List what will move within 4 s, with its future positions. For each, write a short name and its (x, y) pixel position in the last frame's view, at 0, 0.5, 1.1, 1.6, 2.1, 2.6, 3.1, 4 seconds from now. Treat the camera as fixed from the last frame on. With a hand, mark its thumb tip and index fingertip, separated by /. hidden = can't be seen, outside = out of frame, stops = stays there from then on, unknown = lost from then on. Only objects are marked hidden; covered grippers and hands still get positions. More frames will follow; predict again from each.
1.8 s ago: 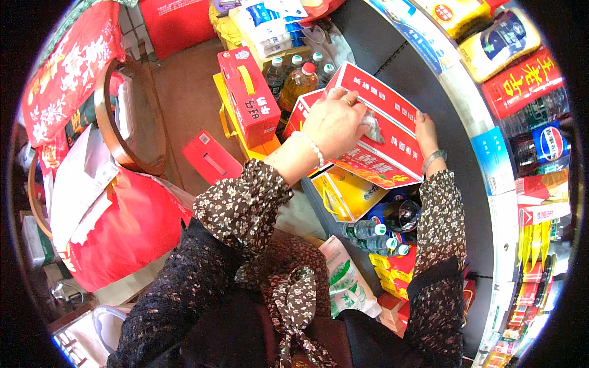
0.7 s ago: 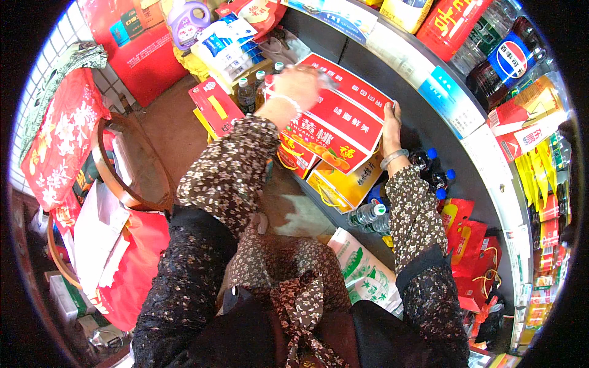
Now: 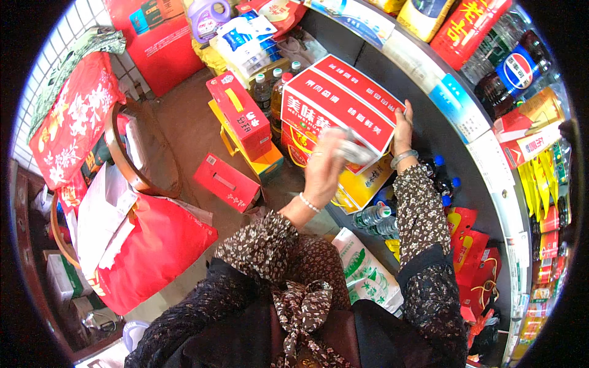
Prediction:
gray cleaning cloth: (352, 151) (294, 101) (342, 145) (350, 129) (311, 89) (288, 121) (292, 144) (340, 183)
left hand: (344, 154)/(345, 136) (300, 110)/(279, 100) (355, 155)/(331, 140) (360, 140)/(333, 122) (312, 93)/(317, 89) (291, 122)/(281, 114) (301, 145)/(286, 135) (344, 189)/(338, 178)
right hand: (398, 107)/(405, 100) (402, 107)/(403, 101) (402, 107)/(405, 100) (400, 107)/(404, 103) (378, 135)/(395, 129) (387, 117)/(388, 103) (379, 118)/(373, 106) (377, 117)/(371, 105)

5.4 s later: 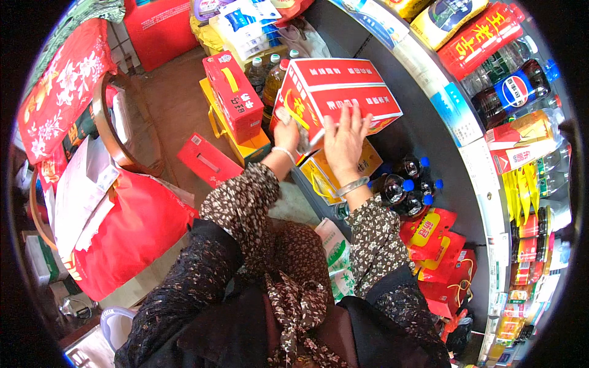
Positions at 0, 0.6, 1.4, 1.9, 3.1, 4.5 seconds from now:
gray cleaning cloth: (290, 124) (286, 122) (280, 74) (356, 138) (346, 157) (292, 72)
left hand: (294, 114)/(296, 114) (287, 126)/(281, 114) (290, 80)/(279, 74) (345, 153)/(345, 126) (336, 142)/(336, 139) (293, 53)/(290, 46)
right hand: (325, 120)/(347, 106) (389, 104)/(389, 104) (394, 109)/(389, 100) (384, 111)/(379, 102) (380, 112)/(378, 102) (373, 112)/(381, 102)

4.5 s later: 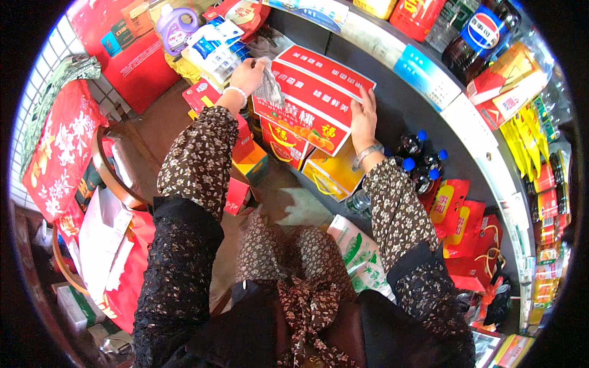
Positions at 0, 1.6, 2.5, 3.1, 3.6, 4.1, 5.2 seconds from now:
gray cleaning cloth: (267, 83) (247, 125) (247, 75) (271, 123) (252, 106) (270, 78) (287, 157)
left hand: (261, 65)/(258, 59) (255, 129)/(237, 120) (248, 76)/(240, 68) (275, 123)/(262, 117) (255, 108)/(244, 99) (263, 82)/(262, 75) (275, 140)/(290, 131)
right hand: (354, 100)/(360, 88) (326, 89)/(333, 80) (323, 89)/(330, 81) (327, 80)/(345, 71) (333, 75)/(348, 76) (332, 74)/(349, 77) (337, 156)/(335, 143)

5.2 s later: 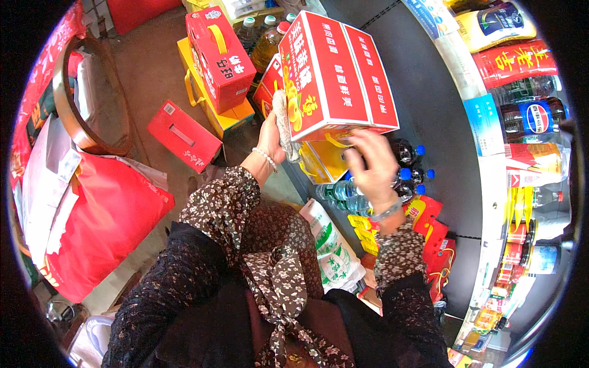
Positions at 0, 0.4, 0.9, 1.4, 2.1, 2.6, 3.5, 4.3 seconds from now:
red and white peach gift box: (338, 78) (337, 75) (332, 77) (330, 96) (335, 104) (333, 107) (338, 115) (383, 143)
gray cleaning cloth: (284, 124) (299, 158) (307, 165) (295, 174) (307, 182) (300, 179) (314, 180) (344, 185)
left hand: (278, 102)/(297, 98) (297, 124)/(308, 122) (318, 143)/(320, 129) (314, 161)/(319, 145) (318, 169)/(328, 150) (310, 163)/(321, 143) (324, 156)/(326, 139) (360, 164)/(359, 146)
right hand: (354, 146)/(359, 133) (329, 145)/(334, 140) (325, 141)/(330, 143) (312, 161)/(317, 161) (320, 161)/(322, 164) (311, 159)/(312, 160) (378, 56)/(375, 68) (417, 104)/(408, 112)

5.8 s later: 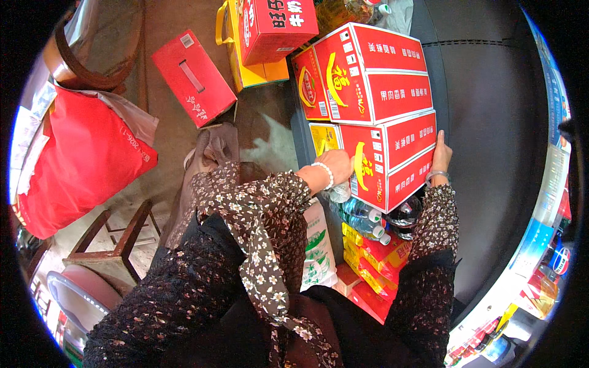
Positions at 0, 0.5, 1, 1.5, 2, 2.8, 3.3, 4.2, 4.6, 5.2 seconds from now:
red and white peach gift box: (388, 158) (388, 156) (415, 167) stops
red and white peach gift box: (375, 75) (375, 75) (375, 75) (375, 74) (370, 75) (371, 80) (396, 86) (405, 148) (423, 156) (415, 147)
gray cleaning cloth: (340, 191) (339, 195) (357, 139) (430, 117) (431, 114) (425, 103) (466, 122) (455, 198) (416, 185) (430, 146)
left hand: (358, 160)/(344, 166) (358, 180)/(348, 175) (351, 83)/(373, 87) (342, 75)/(337, 76) (331, 70)/(323, 81) (339, 68)/(328, 72) (348, 63)/(349, 72) (359, 130)/(357, 120) (391, 157)/(384, 107) (383, 137)/(379, 86)
right hand: (441, 130)/(428, 141) (435, 128)/(432, 136) (342, 143)/(362, 108) (448, 110)/(446, 106) (443, 98)/(441, 97) (422, 76)/(420, 78) (469, 88)/(463, 87) (472, 180)/(479, 168) (416, 187)/(435, 166) (414, 148)/(441, 135)

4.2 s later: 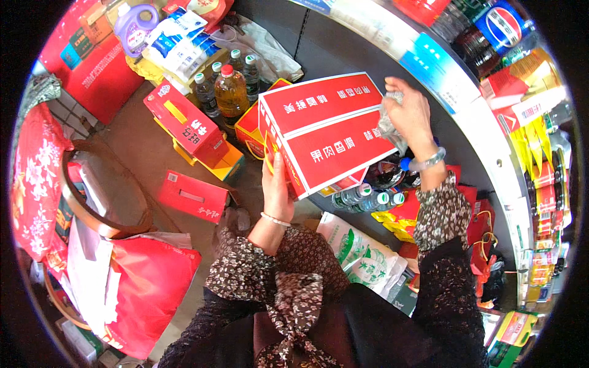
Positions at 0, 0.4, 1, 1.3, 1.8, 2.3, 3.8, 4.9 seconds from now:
gray cleaning cloth: (391, 121) (326, 151) (316, 119) (299, 146) (368, 79) (281, 82) (327, 133) (298, 157)
left hand: (276, 154)/(281, 147) (296, 152)/(272, 130) (289, 144)/(264, 121) (286, 158)/(260, 135) (296, 156)/(269, 133) (303, 148)/(270, 124) (317, 139)/(293, 110) (299, 164)/(291, 145)
right hand: (385, 96)/(386, 82) (327, 152)/(325, 127) (307, 132)/(314, 106) (308, 156)/(310, 122) (359, 80)/(382, 66) (276, 90)/(281, 74) (338, 110)/(320, 111) (345, 123)/(345, 109)

